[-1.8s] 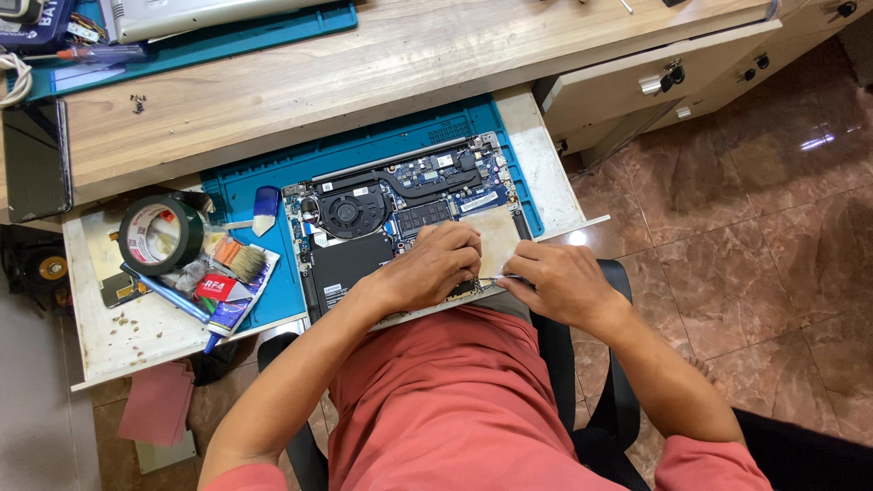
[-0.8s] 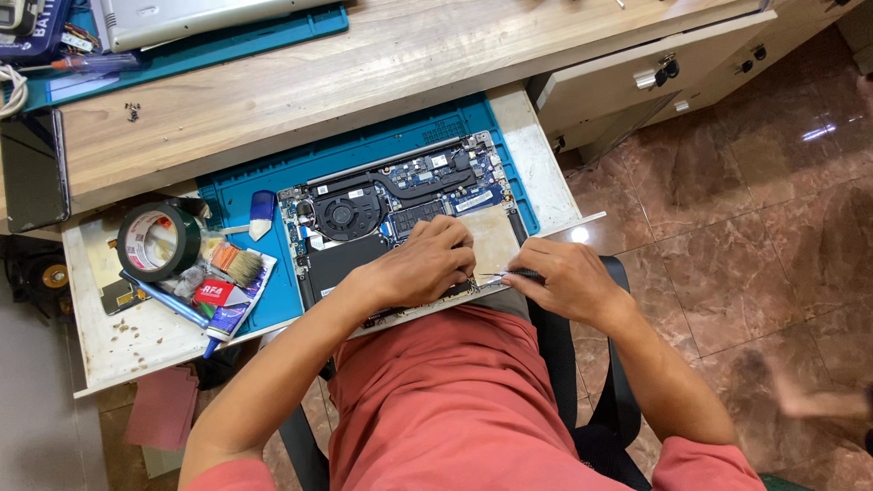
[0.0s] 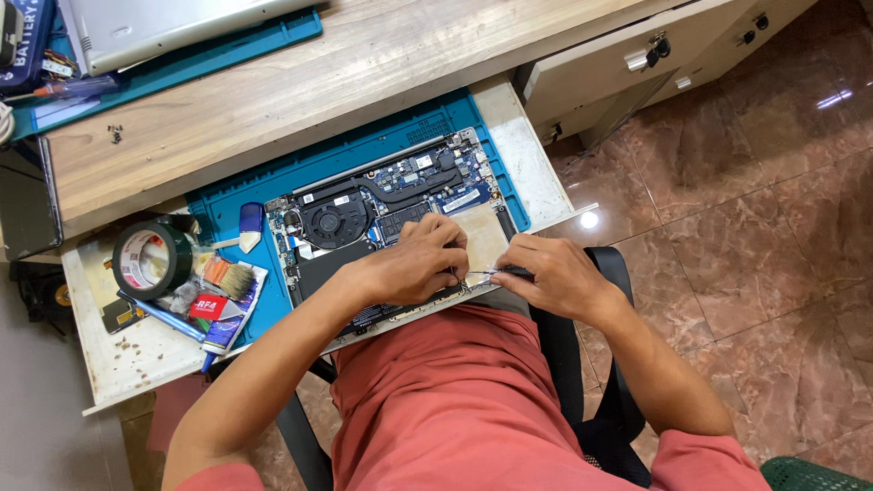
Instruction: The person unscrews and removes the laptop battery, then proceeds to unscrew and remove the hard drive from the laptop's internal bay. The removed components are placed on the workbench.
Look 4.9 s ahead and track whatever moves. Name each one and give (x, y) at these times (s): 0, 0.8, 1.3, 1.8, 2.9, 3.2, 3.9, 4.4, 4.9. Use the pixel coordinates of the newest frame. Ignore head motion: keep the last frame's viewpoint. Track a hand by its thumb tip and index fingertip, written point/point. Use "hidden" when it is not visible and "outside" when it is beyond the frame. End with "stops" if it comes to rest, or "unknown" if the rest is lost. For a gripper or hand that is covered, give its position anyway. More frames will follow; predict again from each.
left hand: (457, 282)/(451, 282) (463, 278)/(456, 278) (461, 277)/(454, 278) (464, 279)/(456, 283) (451, 275)/(457, 275) (453, 277)/(452, 277) (463, 260)/(456, 258) (455, 262)/(448, 246) (445, 302)/(444, 284)
right hand: (495, 276)/(498, 271) (497, 274)/(499, 269) (497, 274)/(498, 268) (497, 273)/(501, 268) (496, 274)/(497, 268) (495, 274)/(496, 268) (493, 282)/(495, 277) (493, 292)/(500, 290) (496, 281)/(502, 283)

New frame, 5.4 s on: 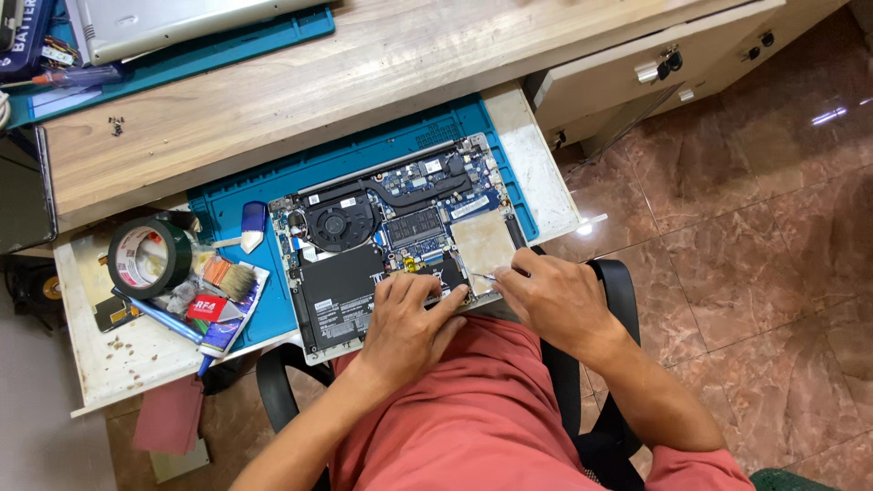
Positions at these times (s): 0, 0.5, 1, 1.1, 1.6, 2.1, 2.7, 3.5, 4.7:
precision screwdriver: (506, 280) (499, 253) (503, 229) (503, 225) (493, 239) (482, 263) (481, 260) (483, 261) (439, 260)
left hand: (462, 317)/(463, 289) (469, 314)/(463, 277) (463, 312)/(459, 276) (457, 308)/(454, 275) (432, 302)/(417, 265) (430, 304)/(414, 259) (426, 299)/(414, 273) (418, 303)/(399, 263) (347, 338)/(324, 261)
right hand: (498, 277)/(506, 281) (488, 259)/(491, 245) (495, 230)/(488, 216) (496, 225)/(489, 211) (488, 244)/(488, 237) (475, 275)/(474, 256) (475, 273)/(479, 255) (472, 275)/(478, 257) (445, 289)/(432, 263)

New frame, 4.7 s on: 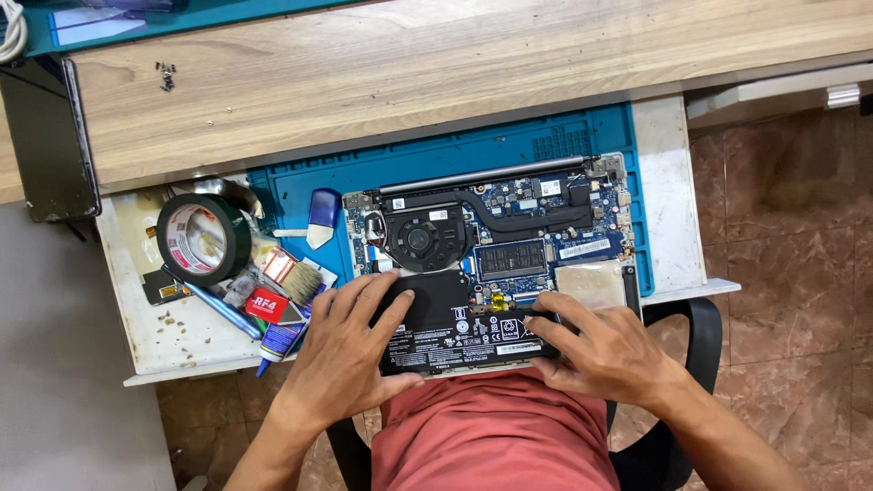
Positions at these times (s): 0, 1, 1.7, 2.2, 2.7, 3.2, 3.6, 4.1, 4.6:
black laptop battery: (447, 325) (444, 329) (442, 342) (428, 356) (428, 371) stops
left hand: (421, 381)/(409, 295) (421, 383)/(394, 317) (413, 403)/(387, 326) (408, 416)/(378, 343) (431, 411)/(413, 327) (468, 315)/(457, 309) (462, 320)/(460, 318) (471, 309)/(459, 314) (472, 310)/(460, 311)
right hand: (539, 349)/(533, 320) (530, 355)/(524, 319) (519, 377)/(513, 331) (499, 404)/(492, 348) (479, 405)/(467, 360) (465, 412)/(462, 371) (468, 412)/(470, 381) stops

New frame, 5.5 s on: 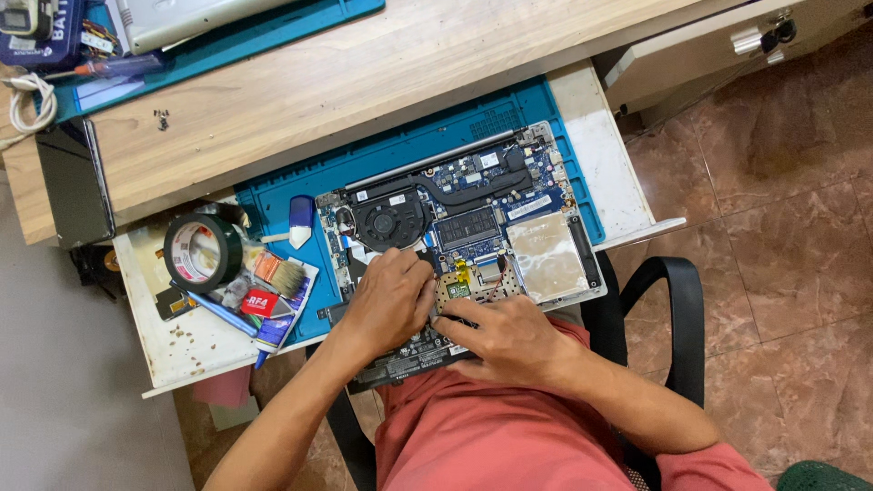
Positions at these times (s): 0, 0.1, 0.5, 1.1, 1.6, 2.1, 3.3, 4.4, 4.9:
black laptop battery: (404, 341) (404, 337) (408, 291) (359, 59) stops
precision screwdriver: hidden hidden hidden hidden (627, 130) (657, 215) (592, 237) (615, 205) (626, 244)
left hand: (434, 282)/(427, 286) (433, 279)/(427, 282) (284, 315)/(261, 264) (376, 346)/(377, 320) (466, 319)/(472, 296) (563, 306)/(560, 236) (490, 485)/(535, 482) (546, 343)/(550, 277) (514, 295)/(526, 253)
right hand: (451, 362)/(437, 327) (448, 359)/(435, 327) (481, 312)/(465, 280) (413, 96)/(393, 50) (616, 141)/(606, 108) (651, 223)/(648, 199) (597, 248)/(596, 229) (606, 209)/(621, 198) (621, 249)/(615, 223)

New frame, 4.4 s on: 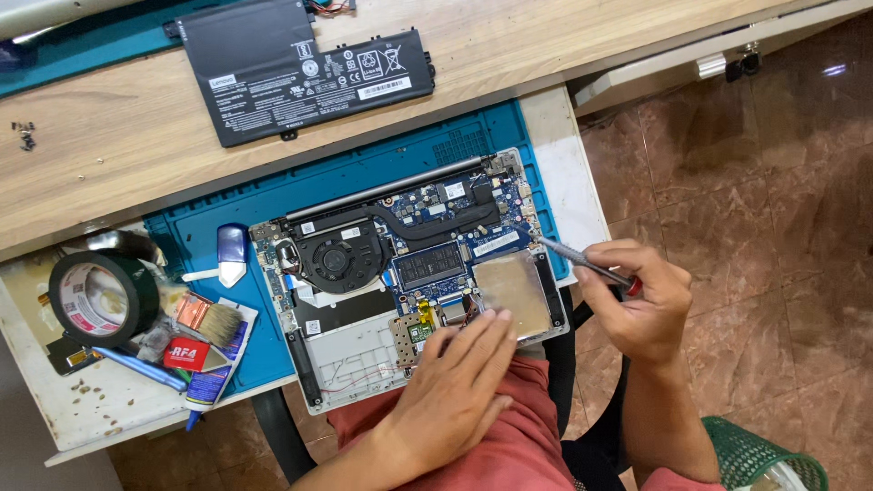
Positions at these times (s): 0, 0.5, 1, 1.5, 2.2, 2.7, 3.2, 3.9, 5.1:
precision screwdriver: (587, 263) (592, 295) (579, 360) (565, 368) hidden hidden hidden (533, 351) (548, 362)
left hand: (511, 401)/(517, 334) (478, 349)/(492, 307) (497, 346)/(518, 320) (496, 347)/(515, 324) (498, 339)/(514, 323) (494, 344)/(509, 328) (497, 348)/(511, 328) stops
right hand: (577, 266)/(593, 257) (586, 298)/(582, 273) (589, 368)/(588, 366) (572, 371)/(573, 380) (568, 372)/(553, 385) (553, 366)/(543, 363) (557, 372)/(532, 358) (554, 366)/(549, 363) (540, 376)/(559, 357)

